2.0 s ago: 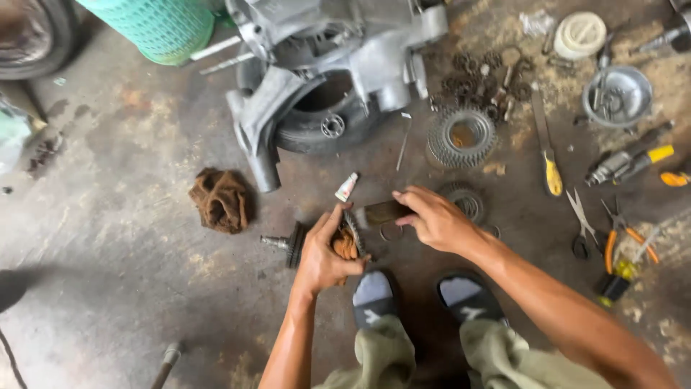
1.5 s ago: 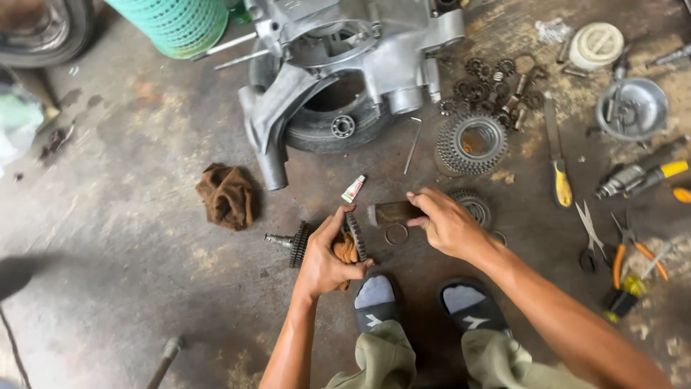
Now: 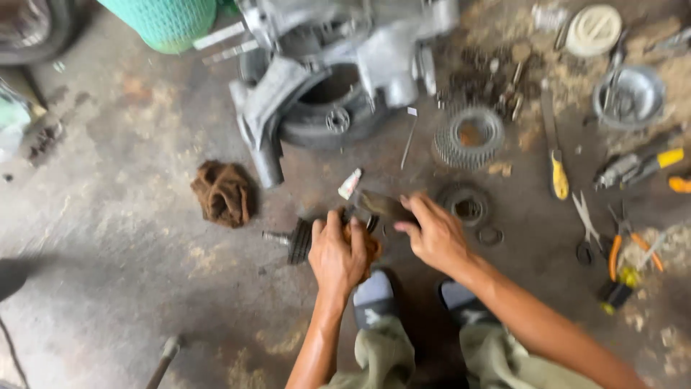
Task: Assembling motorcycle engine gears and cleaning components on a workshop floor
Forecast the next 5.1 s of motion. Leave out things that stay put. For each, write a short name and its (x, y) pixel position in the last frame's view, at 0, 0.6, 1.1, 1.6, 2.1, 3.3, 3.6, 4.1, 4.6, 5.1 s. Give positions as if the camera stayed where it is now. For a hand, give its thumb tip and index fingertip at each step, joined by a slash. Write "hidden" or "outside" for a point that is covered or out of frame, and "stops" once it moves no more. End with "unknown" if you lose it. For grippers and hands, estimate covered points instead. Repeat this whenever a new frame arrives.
toothed steel ring gear: (358, 221) (360, 218) (361, 221) (364, 223) (363, 224) (363, 215) (371, 213) (364, 219) (369, 221) (363, 222)
orange rag: (368, 249) (369, 248) (371, 251) (375, 250) (372, 251) (368, 251) (376, 255) (375, 249) (384, 249) (378, 251)
wire brush: (391, 209) (396, 207) (391, 212) (389, 210) (387, 210) (409, 199) (403, 193) (383, 201) (386, 203) (392, 211)
left hand: (355, 221)/(347, 218) (355, 221)/(348, 215) (357, 224)/(351, 219) (360, 221)/(354, 214) (359, 223)/(355, 215) (352, 218)/(352, 208) (368, 222)/(358, 208) (353, 217)/(353, 213) (367, 222)/(363, 220) (359, 224)/(356, 224)
right hand: (396, 226)/(402, 206) (401, 225)/(404, 208) (395, 228)/(399, 211) (397, 227)/(400, 210) (397, 229)/(396, 211) (410, 214)/(412, 202) (400, 214)/(406, 198) (389, 218)/(397, 197) (391, 226)/(400, 203) (395, 233)/(405, 210)

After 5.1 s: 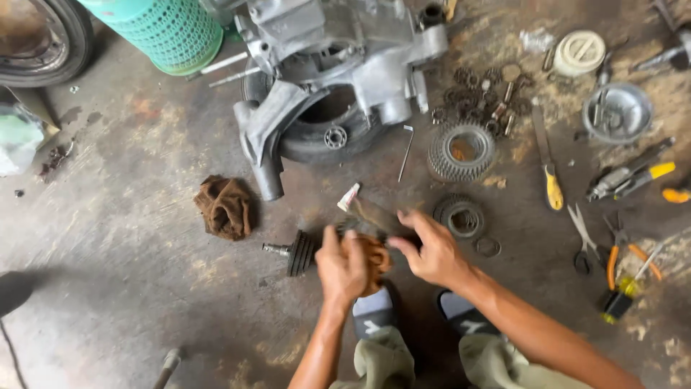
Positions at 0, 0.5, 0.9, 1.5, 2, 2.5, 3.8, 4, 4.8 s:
toothed steel ring gear: (358, 232) (355, 234) (360, 229) (380, 220) (380, 218) (393, 236) (366, 222) (358, 222) (353, 218)
orange rag: (374, 260) (368, 258) (370, 263) (349, 287) (347, 275) (365, 284) (392, 261) (385, 260) (379, 259)
wire brush: (387, 220) (388, 225) (404, 197) (414, 184) (414, 182) (391, 195) (393, 214) (392, 223) (393, 234)
left hand: (354, 234)/(352, 234) (344, 234)/(342, 233) (345, 235)/(349, 233) (358, 258)/(344, 209) (340, 241)/(350, 221) (368, 234)/(380, 241) (367, 229)/(352, 214) (361, 229)/(346, 215) (354, 229)/(339, 213)
right hand: (390, 241)/(399, 219) (392, 244)/(399, 220) (410, 214)/(414, 201) (402, 210)/(412, 189) (403, 210)/(413, 189) (400, 219)/(400, 194) (405, 239)/(396, 214) (408, 249)/(398, 227) (405, 261)/(395, 241)

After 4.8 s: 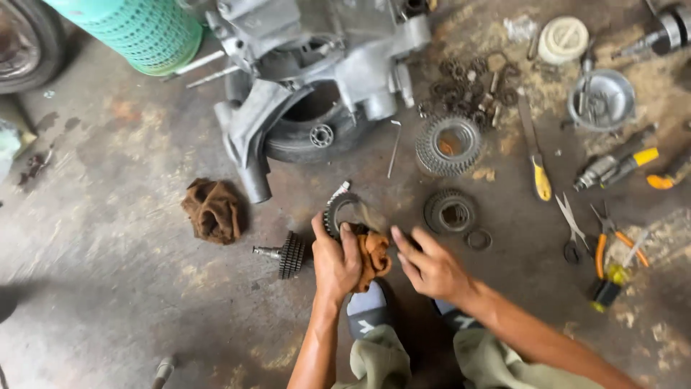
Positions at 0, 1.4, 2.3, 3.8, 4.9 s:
toothed steel ring gear: (345, 216) (360, 221) (347, 219) (366, 232) (372, 232)
orange rag: (373, 257) (384, 260) (368, 262) (367, 284) (380, 287)
wire brush: (387, 231) (382, 205) (386, 230) (412, 204) (422, 202)
left hand: (347, 227)/(331, 211) (364, 234)/(347, 217) (346, 231)/(331, 214) (364, 238)/(364, 219) (336, 223)/(381, 200)
right hand: (399, 258)/(388, 238) (386, 232)/(393, 210) (396, 254)/(395, 231) (400, 229)/(406, 199) (436, 223)/(435, 199)

